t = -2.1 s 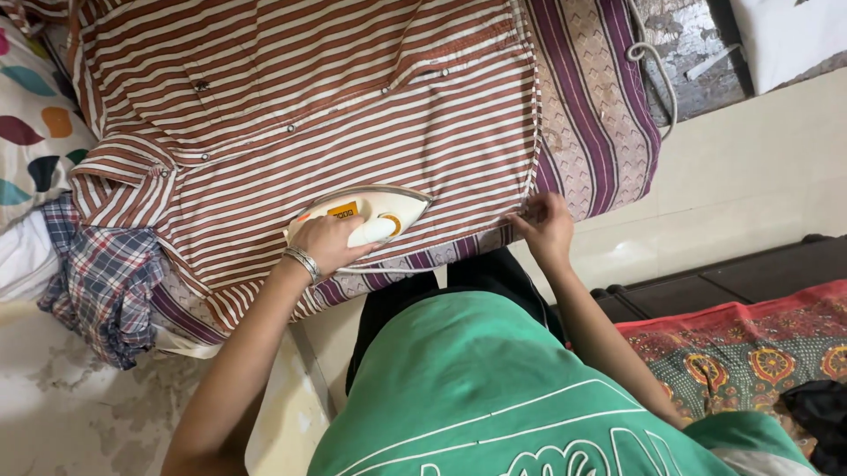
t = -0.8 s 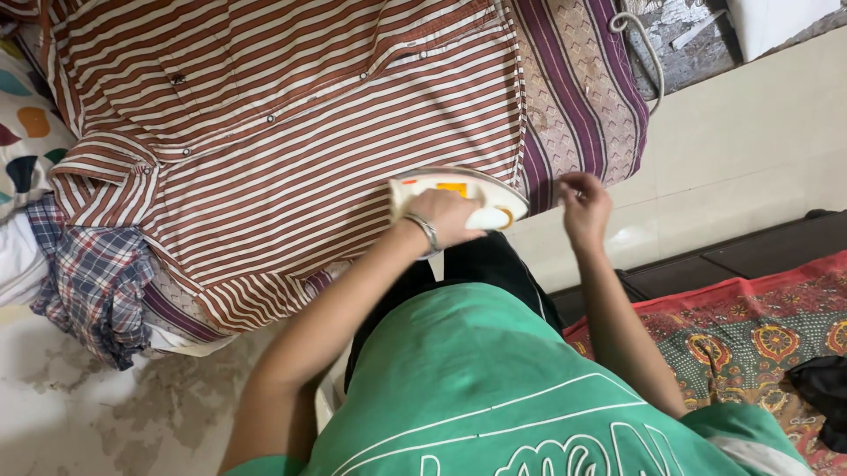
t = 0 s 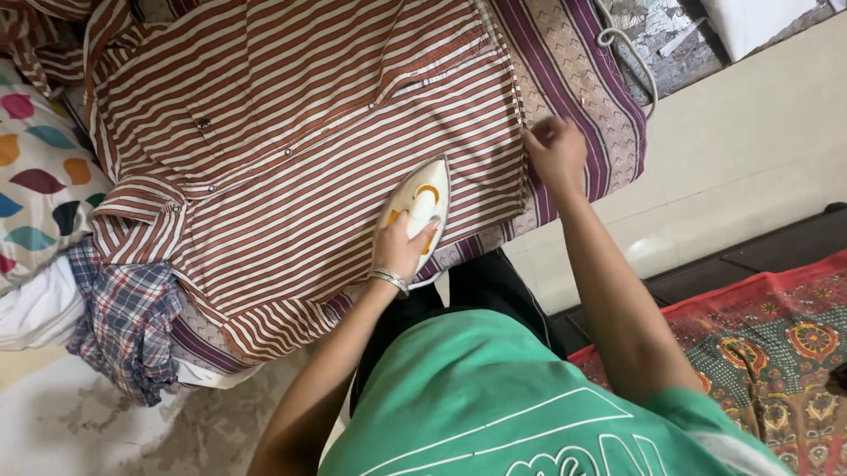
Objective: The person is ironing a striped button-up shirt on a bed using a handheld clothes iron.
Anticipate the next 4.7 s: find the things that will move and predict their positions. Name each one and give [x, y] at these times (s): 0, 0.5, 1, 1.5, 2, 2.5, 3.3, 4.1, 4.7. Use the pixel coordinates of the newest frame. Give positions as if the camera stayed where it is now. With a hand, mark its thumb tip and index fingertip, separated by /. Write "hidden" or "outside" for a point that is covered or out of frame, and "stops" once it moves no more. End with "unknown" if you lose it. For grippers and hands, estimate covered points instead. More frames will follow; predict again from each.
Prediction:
white and orange clothes iron: [416, 216] [453, 172] [526, 124] [546, 157] [538, 86] [539, 184] [531, 97] [512, 157] [520, 123]
left hand: [437, 222]/[414, 224] [477, 169]/[466, 184] [529, 127]/[519, 124] [449, 202]/[434, 159] [442, 203]/[439, 184] [511, 42]/[509, 30] [497, 18]/[484, 15] [449, 59]/[456, 24] [459, 55]/[455, 23]
right hand: [522, 133]/[536, 132] [531, 105]/[542, 107] [534, 136]/[544, 135] [550, 156]/[571, 148] [543, 89]/[568, 82] [539, 192]/[563, 188] [527, 101]/[546, 107] [510, 152]/[534, 148] [518, 119]/[543, 115]

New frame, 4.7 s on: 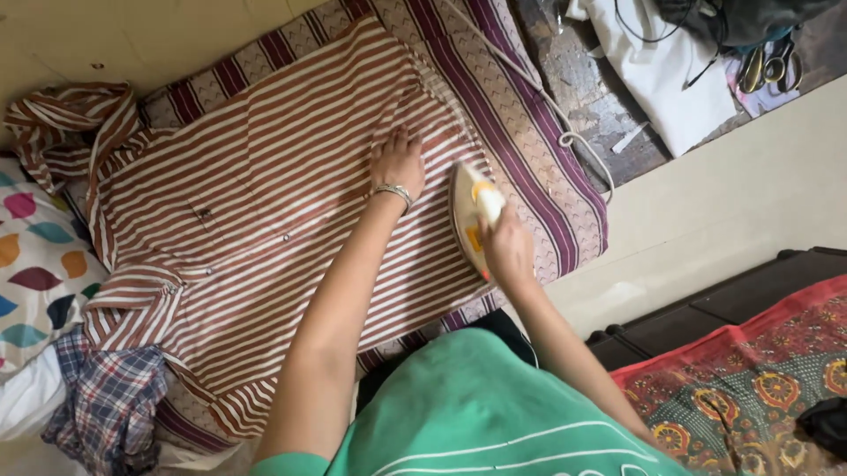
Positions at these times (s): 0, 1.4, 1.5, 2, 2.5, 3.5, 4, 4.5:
white and orange clothes iron: [479, 218] [546, 151] stops
red and white striped button-up shirt: [294, 231] [328, 251] [327, 248] [325, 288] [362, 274] [350, 297] [346, 287] [348, 274]
left hand: [421, 159]/[415, 133] [247, 411]/[235, 422] [251, 410]/[241, 417] [253, 467]/[256, 470] [290, 436]/[279, 442] [197, 377]/[186, 388] [192, 383]/[180, 391] [176, 355]/[138, 366]
right hand: [477, 212]/[499, 207] [498, 277]/[515, 278] [491, 277]/[509, 277] [516, 300]/[521, 287] [536, 318]/[551, 310] [476, 266]/[481, 250] [501, 189]/[508, 186] [463, 174]/[470, 153]

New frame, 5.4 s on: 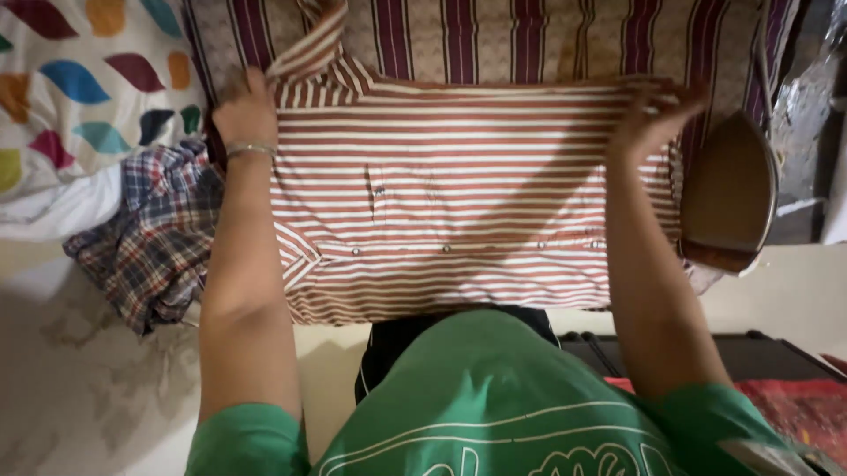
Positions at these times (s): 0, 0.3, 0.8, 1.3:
left hand: [266, 88]/[253, 77] [362, 146]/[328, 113] [413, 207]/[387, 170] [550, 267]/[560, 258]
right hand: [633, 98]/[683, 97] [418, 195]/[433, 146] [642, 242]/[686, 220] [747, 299]/[738, 300]

